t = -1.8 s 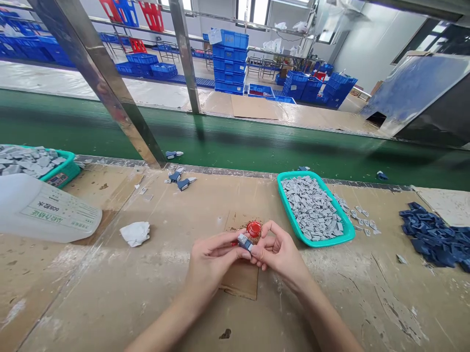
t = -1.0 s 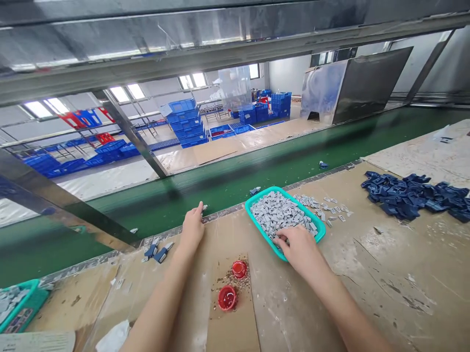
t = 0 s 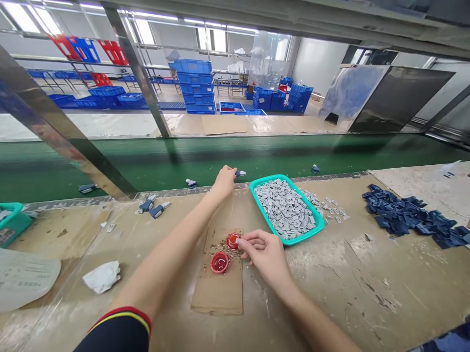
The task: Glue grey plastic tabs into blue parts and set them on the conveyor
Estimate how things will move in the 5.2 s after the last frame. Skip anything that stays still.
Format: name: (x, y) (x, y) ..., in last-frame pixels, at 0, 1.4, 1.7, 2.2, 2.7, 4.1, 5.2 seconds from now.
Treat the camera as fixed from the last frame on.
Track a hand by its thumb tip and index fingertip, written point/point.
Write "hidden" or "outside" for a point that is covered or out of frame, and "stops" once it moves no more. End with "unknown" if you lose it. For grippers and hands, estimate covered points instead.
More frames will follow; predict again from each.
blue plastic part with grey tip: (239, 174) (207, 255) (215, 259) (210, 199) hidden (159, 186) hidden
blue plastic part with grey tip: hidden hidden hidden hidden hidden (194, 235) (233, 256)
small grey plastic tab: (239, 241) (225, 256) (222, 261) (206, 200) hidden hidden hidden
small grey plastic tab: hidden hidden hidden hidden hidden (235, 238) (223, 257)
left hand: (235, 178)/(235, 175) (221, 265)/(216, 251) (226, 268)/(226, 257) (213, 205)/(202, 182) (212, 175)/(214, 159) (185, 241)/(170, 235) (222, 263)/(216, 254)
right hand: (238, 239)/(241, 242) (225, 255)/(232, 258) (224, 260)/(233, 252) (286, 222)/(282, 219) (282, 219)/(279, 218) (235, 237)/(238, 241) (224, 254)/(232, 257)

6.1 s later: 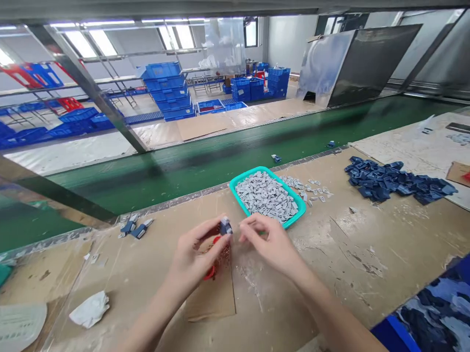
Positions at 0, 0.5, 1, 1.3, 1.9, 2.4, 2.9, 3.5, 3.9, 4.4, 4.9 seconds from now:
blue plastic part with grey tip: (225, 227) (186, 180) (167, 191) (167, 191) (167, 191) (167, 191) (167, 191) (167, 191) hidden hidden hidden
blue plastic part with grey tip: (276, 158) (276, 158) (276, 158) (251, 160) (164, 213) (116, 288) (156, 280) (169, 286) (176, 276) (176, 206) hidden
small grey plastic tab: hidden hidden hidden (239, 228) (222, 253) (215, 250) (213, 250) (208, 271) (202, 269) hidden hidden
left hand: (226, 236)/(223, 216) (186, 186)/(191, 176) (238, 160)/(233, 161) (264, 158)/(249, 157) (190, 203)/(199, 199) (163, 268)/(169, 256) (189, 269)/(188, 261) (198, 277)/(199, 266) (208, 279)/(204, 253) (180, 211)/(182, 194) (204, 174)/(203, 161)
right hand: (246, 224)/(244, 229) (261, 213)/(266, 213) (253, 213)/(247, 211) (239, 226)/(238, 228) (223, 251)/(227, 253) (211, 249)/(221, 251) (211, 250)/(219, 252) (204, 271)/(215, 266) (204, 269)/(211, 274) (260, 216)/(265, 210) (263, 209)/(260, 208)

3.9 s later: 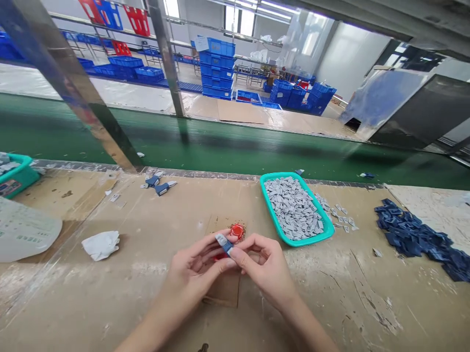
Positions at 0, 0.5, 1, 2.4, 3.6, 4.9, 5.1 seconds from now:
blue plastic part with grey tip: (225, 244) (215, 175) hidden (170, 163) (170, 163) hidden hidden
blue plastic part with grey tip: (299, 172) (299, 172) (299, 172) (188, 236) (202, 261) (218, 149) (218, 149)
blue plastic part with grey tip: hidden hidden hidden hidden (293, 165) (293, 165) (290, 155)
small grey plastic tab: hidden hidden hidden (238, 232) (221, 257) hidden hidden
left hand: (232, 259)/(231, 232) (209, 182)/(215, 167) (236, 156)/(239, 144) (199, 240)/(194, 227) (218, 259)/(216, 252) (253, 162)/(255, 155) (278, 165)/(276, 159)
right hand: (234, 248)/(235, 255) (284, 218)/(290, 214) (292, 212)/(288, 210) (238, 230)/(241, 235) (224, 254)/(233, 253) (284, 212)/(279, 211) (288, 209)/(282, 210)

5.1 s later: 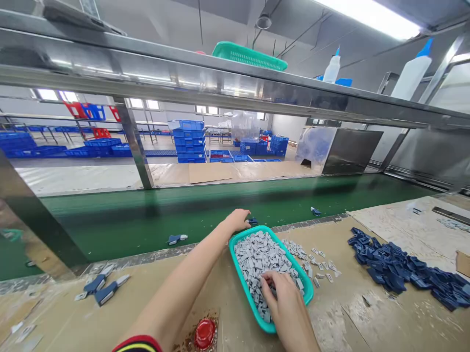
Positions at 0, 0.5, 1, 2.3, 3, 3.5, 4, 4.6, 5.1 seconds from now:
blue plastic part with grey tip: (251, 221) (219, 220) outside outside (174, 296) (163, 258) (157, 237) stops
blue plastic part with grey tip: hidden hidden hidden (266, 228) (266, 228) (266, 228) (231, 254) (117, 337) outside
small grey plastic tab: hidden (270, 281) (208, 336) outside (164, 311) hidden hidden hidden hidden
left hand: (252, 222)/(250, 216) (218, 215)/(222, 217) outside outside (173, 324)/(164, 275) (195, 237)/(199, 220) (257, 214)/(252, 211) (125, 313)/(135, 293) outside/(140, 345)
right hand: (266, 280)/(261, 282) (273, 285)/(266, 284) (206, 338)/(213, 344) outside (265, 291)/(265, 283) (267, 286)/(266, 280) (271, 271)/(268, 272) outside/(208, 351) (204, 342)/(215, 342)

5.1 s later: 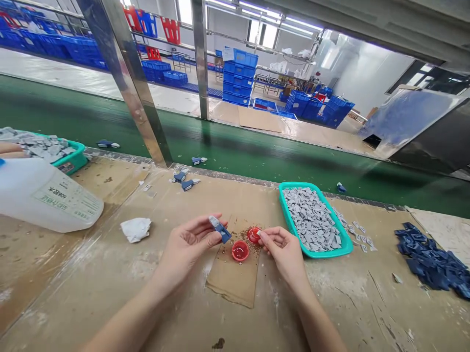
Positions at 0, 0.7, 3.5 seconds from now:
blue plastic part with grey tip: (220, 229) (232, 238) hidden
white glue bottle with blue nozzle: (48, 198) (48, 198) (121, 196)
left hand: (221, 231)/(219, 215) (236, 243)/(230, 231) (129, 213)/(125, 183)
right hand: (260, 232)/(262, 236) (265, 234)/(283, 242) (321, 231)/(322, 231)

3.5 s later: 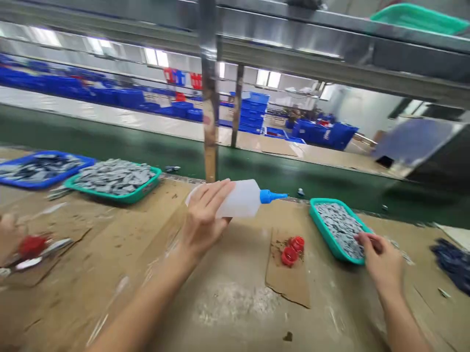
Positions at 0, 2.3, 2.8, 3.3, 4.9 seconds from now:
blue plastic part with grey tip: hidden (262, 186) (262, 192) (262, 202) (294, 247)
white glue bottle with blue nozzle: (231, 198) (177, 188) (182, 189) stops
small grey plastic tab: hidden hidden hidden (333, 248) (305, 246)
left hand: (228, 212)/(237, 190) (191, 193)/(167, 183) (262, 183)/(257, 178) (268, 202)/(263, 196) (301, 249)/(294, 244)

